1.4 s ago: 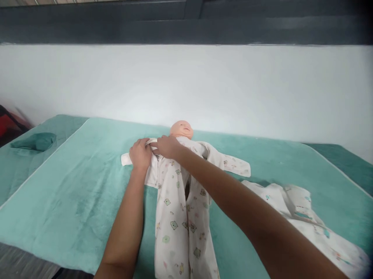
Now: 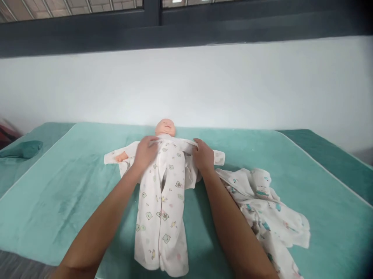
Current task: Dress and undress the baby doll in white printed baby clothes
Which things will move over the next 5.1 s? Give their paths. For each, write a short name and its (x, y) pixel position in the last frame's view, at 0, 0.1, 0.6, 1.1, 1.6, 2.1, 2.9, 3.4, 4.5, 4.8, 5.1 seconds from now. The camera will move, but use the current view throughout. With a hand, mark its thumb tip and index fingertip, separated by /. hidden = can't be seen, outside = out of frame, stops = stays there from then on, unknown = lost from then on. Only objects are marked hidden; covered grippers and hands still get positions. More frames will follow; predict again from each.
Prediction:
baby doll: (165, 151) (165, 151) (159, 151) (154, 152) (152, 161) stops
white baby pants with diamond print: (163, 200) (163, 200) (163, 200) (163, 200) (159, 200) (160, 208) (159, 217) (159, 223) outside outside outside
white baby shirt with diamond print: (190, 161) (191, 163) (188, 165) (185, 166) (185, 170) stops
left hand: (156, 144)/(159, 141) (177, 148)/(180, 146) (179, 145)/(184, 142) (172, 144)/(177, 139) (151, 156)/(148, 146) (154, 159)/(149, 162) (144, 202)/(140, 193) (147, 247)/(148, 208) outside unknown
right hand: (197, 149)/(194, 140) (197, 147)/(195, 141) (201, 148)/(198, 141) (211, 147)/(209, 140) (166, 153)/(166, 146) (164, 157)/(171, 161) (172, 202)/(176, 199) (162, 232)/(171, 226) outside unknown

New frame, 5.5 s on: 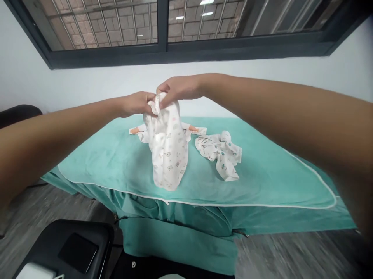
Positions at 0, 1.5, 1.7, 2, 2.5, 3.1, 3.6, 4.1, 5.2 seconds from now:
baby doll: (191, 129) (163, 136) (165, 134) (160, 129) (124, 126) stops
white baby pants with diamond print: (167, 143) (137, 157) (139, 157) (139, 157) (139, 157) (141, 157) (146, 154) (132, 174) hidden
white baby shirt with diamond print: (186, 134) (186, 134) (186, 134) (186, 134) (186, 134) (163, 137) (156, 140) (132, 163) hidden
left hand: (157, 118)/(158, 112) (146, 134)/(143, 131) (160, 130)/(161, 137) (155, 123)/(157, 129) (118, 124)/(122, 130) (138, 145)/(143, 144) (146, 136)/(149, 134) (130, 177)/(126, 165) unknown
right hand: (158, 94)/(165, 96) (152, 122)/(154, 121) (166, 117)/(171, 117) (158, 114)/(163, 116) (125, 113)/(130, 112) (161, 132)/(164, 132) (156, 157)/(158, 142) (134, 186)/(127, 171) (176, 184)/(174, 184)

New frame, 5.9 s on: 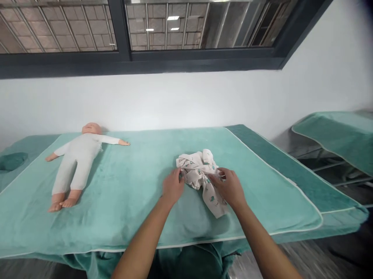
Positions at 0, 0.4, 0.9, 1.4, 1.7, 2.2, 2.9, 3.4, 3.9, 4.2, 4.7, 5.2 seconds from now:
white baby shirt with teal print: (192, 167) (192, 168) (194, 165) (217, 158) (233, 96) (159, 178) (161, 186) (128, 178) (133, 185) (130, 181) (143, 172) (144, 169)
white baby pants with teal print: (213, 191) (216, 179) (184, 178) (186, 177) (194, 183) (210, 187) stops
left hand: (181, 178)/(182, 170) (181, 179)/(183, 171) (167, 168)/(170, 166) (161, 166)/(162, 165) (185, 167)/(184, 164) (136, 174)/(132, 166) (138, 180)/(137, 180) (111, 164)/(112, 161) (108, 165)/(114, 158) (100, 173)/(104, 166) (103, 159)/(102, 161) (132, 167)/(136, 163)
right hand: (211, 173)/(216, 170) (219, 146)/(222, 152) (181, 160)/(180, 157) (227, 141)/(222, 145) (257, 72)/(236, 75) (172, 176)/(170, 173) (179, 182)/(177, 169) (154, 161)/(150, 160) (149, 169)/(144, 165) (166, 154)/(159, 151) (179, 149)/(173, 149) (148, 162)/(148, 157)

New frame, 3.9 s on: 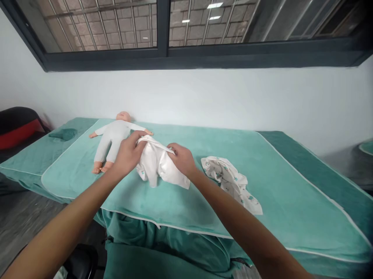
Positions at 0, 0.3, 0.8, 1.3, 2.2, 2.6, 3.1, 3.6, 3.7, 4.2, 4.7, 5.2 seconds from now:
white baby shirt with teal print: (160, 161) (156, 158) (167, 155) (166, 157) (169, 153) (168, 152) (167, 151) (168, 156) stops
left hand: (143, 141)/(147, 137) (134, 147)/(137, 143) (136, 138)/(134, 140) (153, 152)/(157, 150) (151, 166)/(157, 163) (148, 168)/(154, 164) (146, 165)/(149, 163) (146, 163)/(146, 166) (146, 162)/(146, 166) (145, 162)/(146, 166) (133, 149)/(130, 144) (132, 150)/(132, 147)
right hand: (171, 154)/(167, 149) (189, 144)/(182, 140) (202, 141)/(196, 141) (169, 151)/(169, 147) (211, 161)/(212, 156) (197, 166)/(198, 160) (188, 169)/(188, 171) (204, 156)/(209, 156) (203, 156)/(208, 154) (212, 146)/(213, 143) (208, 149)/(209, 147) (213, 149)/(211, 146)

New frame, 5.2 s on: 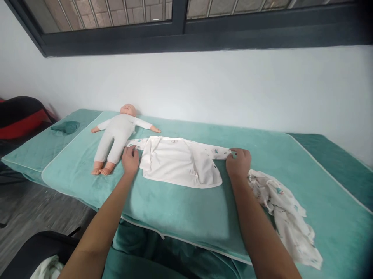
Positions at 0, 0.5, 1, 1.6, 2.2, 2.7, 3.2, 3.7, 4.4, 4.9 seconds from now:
left hand: (136, 150)/(136, 146) (147, 155)/(146, 153) (142, 153)/(141, 150) (137, 150)/(139, 150) (138, 151)/(139, 150) (143, 176)/(152, 169) (142, 173)/(145, 172) (141, 173)/(144, 174) (103, 142)/(103, 140) (110, 127)/(116, 136)
right hand: (231, 155)/(229, 150) (165, 161)/(158, 155) (151, 163)/(149, 155) (151, 155)/(151, 148) (152, 151)/(157, 142) (177, 173)/(181, 159) (203, 185)/(198, 186) (172, 167)/(172, 159) (145, 131)/(146, 128) (125, 113)/(131, 111)

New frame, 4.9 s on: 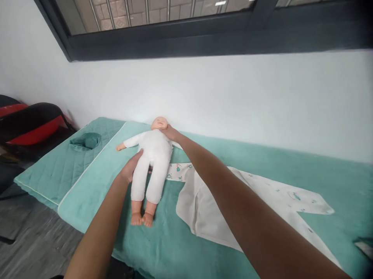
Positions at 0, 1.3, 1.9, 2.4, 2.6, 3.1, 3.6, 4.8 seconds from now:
baby doll: (155, 150) (246, 204) (244, 202) (254, 206) (249, 205) (262, 208) (245, 195) (237, 206)
white baby shirt with teal print: (239, 209) (239, 209) (236, 206) (238, 207) (239, 210) (234, 204) (230, 201) (257, 216)
left hand: (144, 149)/(148, 159) (233, 205)/(223, 196) (190, 174)/(189, 176) (192, 174)/(187, 168) (199, 174)/(195, 170) (195, 173)/(193, 173) (199, 177)/(196, 174) (227, 222)/(221, 214)
right hand: (157, 128)/(162, 124) (203, 180)/(197, 171) (210, 177)/(203, 170) (214, 173)/(218, 178) (209, 172)/(211, 172) (290, 192)/(274, 183) (272, 188)/(282, 175) (265, 202)/(259, 177)

